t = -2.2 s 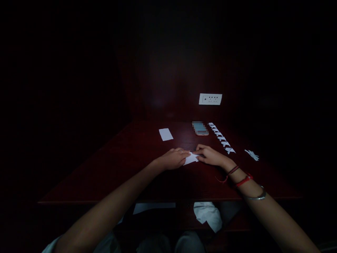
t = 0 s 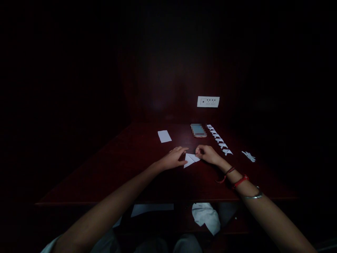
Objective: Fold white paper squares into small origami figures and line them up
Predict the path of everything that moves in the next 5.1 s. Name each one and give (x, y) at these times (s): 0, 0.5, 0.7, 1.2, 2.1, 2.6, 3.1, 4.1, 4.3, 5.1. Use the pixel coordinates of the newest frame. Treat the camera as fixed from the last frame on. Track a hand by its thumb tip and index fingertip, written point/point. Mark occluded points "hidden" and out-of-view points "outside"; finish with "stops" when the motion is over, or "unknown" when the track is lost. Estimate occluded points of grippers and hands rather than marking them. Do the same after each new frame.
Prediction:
folded white paper: (191, 160) (191, 159) (190, 159) (191, 163) (184, 152) (189, 149) (191, 161) stops
left hand: (187, 162)/(189, 149) (187, 157)/(188, 153) (186, 151)/(186, 152) (189, 154)/(190, 155) (177, 144)/(178, 146) (183, 151)/(185, 151) (185, 159)/(185, 157) (189, 162)/(190, 157) (189, 162)/(189, 157) (189, 159)/(189, 157)
right hand: (197, 155)/(196, 154) (196, 155)/(195, 153) (195, 154)/(194, 153) (194, 155)/(193, 156) (203, 149)/(203, 151) (199, 149)/(195, 149) (199, 155)/(192, 152) (194, 160)/(191, 156) stops

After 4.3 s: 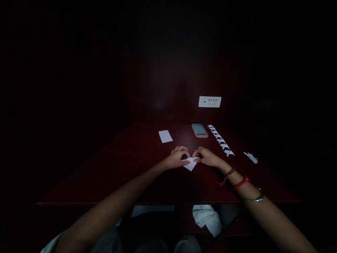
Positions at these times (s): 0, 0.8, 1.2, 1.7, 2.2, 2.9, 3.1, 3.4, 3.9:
left hand: (190, 163)/(190, 158) (190, 159)/(190, 158) (189, 158)/(190, 158) (188, 157)/(189, 157) (187, 158)/(188, 159) (184, 161)/(190, 161) stops
right hand: (195, 160)/(193, 158) (195, 158)/(192, 157) (195, 157)/(193, 158) (194, 158)/(192, 158) (194, 161)/(191, 161) (193, 162)/(193, 161) (194, 161)/(193, 161) (197, 160)/(196, 161) (201, 160)/(200, 159)

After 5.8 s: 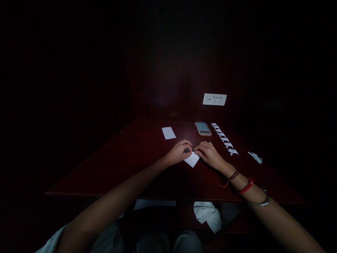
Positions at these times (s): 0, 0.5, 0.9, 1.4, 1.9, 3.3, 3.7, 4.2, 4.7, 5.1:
folded white paper: (192, 159) (192, 153) (187, 143) (193, 150) (192, 151) (196, 155) stops
left hand: (192, 152)/(192, 153) (192, 150)/(192, 151) (183, 143)/(184, 144) (189, 149)/(191, 150) (188, 150)/(189, 150) (192, 162)/(198, 160) (194, 162)/(198, 159) stops
right hand: (197, 152)/(195, 152) (198, 151)/(198, 152) (208, 147)/(208, 148) (200, 151)/(199, 152) (199, 151)/(199, 153) (200, 152)/(201, 153) (199, 152)/(200, 153) (197, 151)/(200, 151) (199, 153)/(201, 154) (201, 152)/(203, 154)

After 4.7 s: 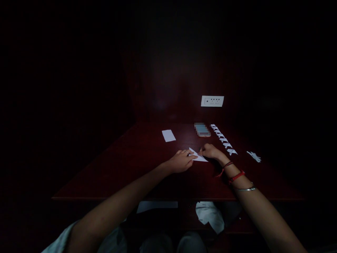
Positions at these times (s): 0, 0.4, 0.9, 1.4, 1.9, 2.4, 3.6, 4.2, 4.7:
thin white paper strip: hidden hidden hidden (204, 153) (203, 154) (205, 152) (203, 155) (222, 148) (253, 154)
left hand: (193, 162)/(198, 157) (193, 162)/(198, 158) (193, 162)/(198, 158) (193, 161)/(198, 157) (193, 161)/(197, 157) (193, 162)/(198, 157) (193, 164)/(202, 160) (196, 165)/(205, 159) (234, 165)/(238, 159)
right hand: (199, 154)/(200, 155) (200, 153)/(203, 155) (202, 154)/(204, 155) (204, 155)/(206, 157) (204, 157)/(206, 158) (205, 157)/(207, 158) (208, 159)/(209, 161) (225, 153)/(225, 154) (259, 156)/(261, 160)

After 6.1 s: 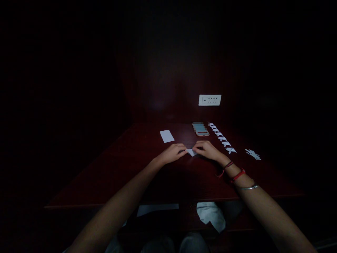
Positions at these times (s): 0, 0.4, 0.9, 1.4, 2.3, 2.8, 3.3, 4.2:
folded white paper: (191, 152) (188, 151) (189, 151) (189, 154) (180, 143) (189, 149) (193, 149) (193, 152)
left hand: (188, 152)/(189, 153) (187, 145)/(187, 147) (187, 146)/(189, 147) (188, 147)/(189, 149) (176, 138)/(177, 141) (186, 146)/(187, 147) (186, 148)/(188, 150) (183, 150)/(186, 148)
right hand: (195, 150)/(193, 152) (195, 147)/(193, 148) (195, 148)/(193, 148) (192, 149)/(191, 149) (202, 144)/(202, 145) (195, 147)/(195, 148) stops

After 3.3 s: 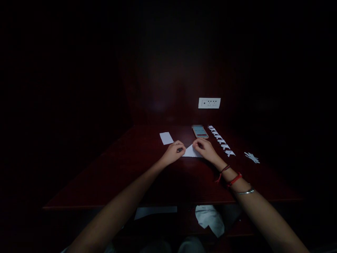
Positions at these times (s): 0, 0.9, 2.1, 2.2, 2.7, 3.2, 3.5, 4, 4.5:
left hand: (185, 150)/(187, 152) (182, 153)/(185, 150) (179, 155)/(186, 155) (180, 155)/(188, 154) (178, 155)/(188, 154) (180, 156)/(187, 154) (181, 156)/(187, 154) (182, 157)/(187, 152) (181, 158)/(189, 154)
right hand: (195, 147)/(193, 148) (194, 148)/(194, 148) (195, 151)/(193, 147) (194, 151)/(193, 147) (192, 154)/(190, 154) (194, 153)/(189, 152) (193, 155)/(189, 156) stops

